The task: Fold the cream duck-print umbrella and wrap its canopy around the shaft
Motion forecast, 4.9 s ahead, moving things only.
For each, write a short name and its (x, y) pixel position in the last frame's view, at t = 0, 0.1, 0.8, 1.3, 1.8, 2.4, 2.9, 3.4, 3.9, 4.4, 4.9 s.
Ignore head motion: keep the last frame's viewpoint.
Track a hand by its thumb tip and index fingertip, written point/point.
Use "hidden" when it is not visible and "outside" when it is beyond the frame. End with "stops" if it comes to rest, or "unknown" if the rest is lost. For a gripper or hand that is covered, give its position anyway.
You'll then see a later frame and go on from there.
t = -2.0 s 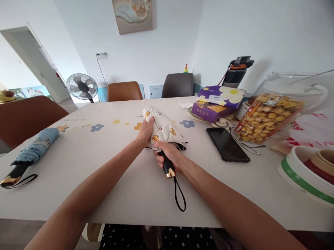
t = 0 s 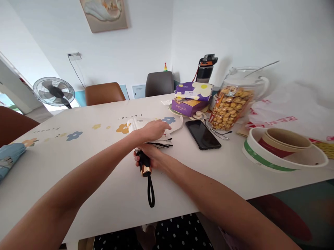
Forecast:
cream duck-print folding umbrella: (141, 133) (141, 133) (141, 135) (139, 134) (142, 136) (141, 137) (140, 135) (137, 135) (134, 130) (133, 139) (133, 136)
left hand: (164, 132)/(171, 132) (165, 134)/(170, 135) (113, 117)/(112, 115) (98, 127)/(96, 126) (111, 137)/(113, 133) (105, 136)/(105, 136) (135, 131)/(136, 124) unknown
right hand: (132, 146)/(135, 147) (132, 147)/(134, 147) (130, 145)/(134, 147) (144, 127)/(136, 144) (146, 129)/(138, 142) (138, 133)/(137, 141) (132, 145)/(137, 148) (132, 152)/(136, 152) (125, 146)/(125, 144) (123, 149)/(126, 153) (130, 145)/(131, 147)

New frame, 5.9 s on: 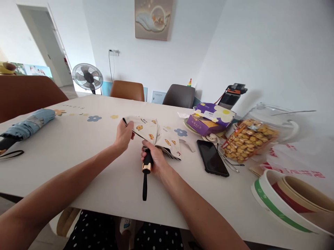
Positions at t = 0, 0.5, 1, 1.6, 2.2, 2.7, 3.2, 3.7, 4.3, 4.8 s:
cream duck-print folding umbrella: (151, 138) (153, 136) (149, 133) (141, 135) (141, 134) (148, 133) (139, 136) (141, 139) (141, 140) (153, 144)
left hand: (134, 122)/(132, 124) (128, 125)/(127, 128) (128, 124)/(131, 127) (118, 119)/(118, 120) (119, 123)/(118, 123) (146, 127)/(143, 126) (135, 121)/(143, 123) (137, 123)/(139, 126) (139, 122)/(145, 130) (160, 133)/(167, 132)
right hand: (143, 141)/(145, 144) (156, 133)/(150, 143) (146, 141)/(149, 147) (139, 142)/(142, 149) (139, 141)/(143, 148) (137, 146)/(141, 148) (132, 149)/(134, 159) (131, 148)/(134, 153) (126, 149)/(128, 153) (138, 144)/(140, 148)

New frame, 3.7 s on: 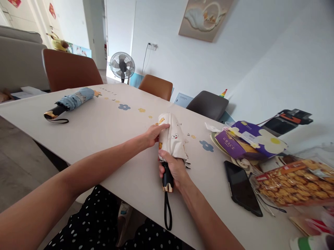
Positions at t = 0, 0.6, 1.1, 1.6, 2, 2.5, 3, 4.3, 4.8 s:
cream duck-print folding umbrella: (170, 142) (170, 144) (181, 151) (183, 149) (184, 148) (177, 143) (176, 142) (178, 140) (190, 140)
left hand: (171, 125)/(169, 128) (172, 124)/(175, 133) (193, 142)/(198, 143) unknown
right hand: (160, 149)/(161, 154) (157, 149)/(156, 152) (167, 147)/(167, 151) (168, 151)/(168, 150) (168, 146)/(169, 150) (177, 141)/(171, 149) (173, 143)/(175, 152) (174, 146)/(177, 152) (177, 146)/(178, 153)

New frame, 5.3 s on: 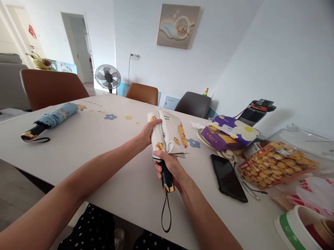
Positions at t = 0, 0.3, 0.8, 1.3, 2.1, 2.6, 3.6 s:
cream duck-print folding umbrella: (165, 139) (162, 138) (167, 147) (170, 148) (167, 146) (166, 141) (164, 143)
left hand: (162, 120)/(164, 122) (160, 120)/(163, 123) (167, 124)/(166, 123) (188, 156)/(193, 157) (149, 130)/(153, 126) (139, 129)/(141, 128) (155, 130)/(159, 123)
right hand: (154, 152)/(156, 160) (154, 149)/(151, 149) (156, 148)/(157, 152) (157, 151)/(158, 152) (157, 148)/(158, 151) (172, 141)/(162, 149) (157, 152)/(158, 156)

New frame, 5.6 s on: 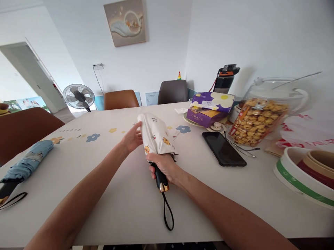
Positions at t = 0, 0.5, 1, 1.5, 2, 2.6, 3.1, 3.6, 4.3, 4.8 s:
cream duck-print folding umbrella: (156, 142) (155, 145) (161, 147) (156, 147) (160, 144) (159, 142) (159, 139) (159, 140) (155, 142) (145, 145)
left hand: (146, 124)/(151, 129) (154, 130)/(157, 134) (157, 133)/(159, 128) (178, 146)/(185, 151) (150, 126)/(155, 122) (126, 131)/(130, 129) (124, 134)/(130, 134) (128, 138)/(135, 140) (151, 130)/(151, 135) (137, 124)/(138, 124)
right hand: (145, 158)/(149, 159) (142, 155)/(142, 154) (146, 157)/(147, 157) (147, 158)/(148, 156) (146, 156)/(147, 157) (152, 143)/(153, 150) (157, 139)/(158, 145) (155, 147)/(158, 149) (146, 155)/(149, 162) (138, 160)/(140, 165)

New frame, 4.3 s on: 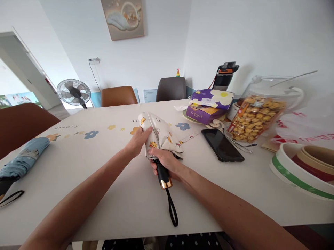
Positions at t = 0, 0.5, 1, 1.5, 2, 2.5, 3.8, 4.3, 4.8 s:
cream duck-print folding umbrella: (157, 139) (146, 142) (148, 142) (154, 148) (153, 145) (154, 144) (155, 138) (152, 142) (148, 143)
left hand: (153, 126)/(152, 132) (138, 120)/(139, 120) (136, 118)/(135, 117) (166, 135)/(171, 134) (175, 132)/(180, 135) (133, 132)/(139, 128) (123, 141)/(125, 140) (126, 136)/(126, 139) (128, 136)/(130, 138)
right hand: (148, 152)/(151, 158) (140, 156)/(142, 161) (139, 153)/(142, 160) (144, 151)/(146, 155) (145, 154)/(147, 154) (144, 151)/(147, 154) (153, 142)/(155, 147) (149, 151)/(152, 154) (147, 151)/(152, 156)

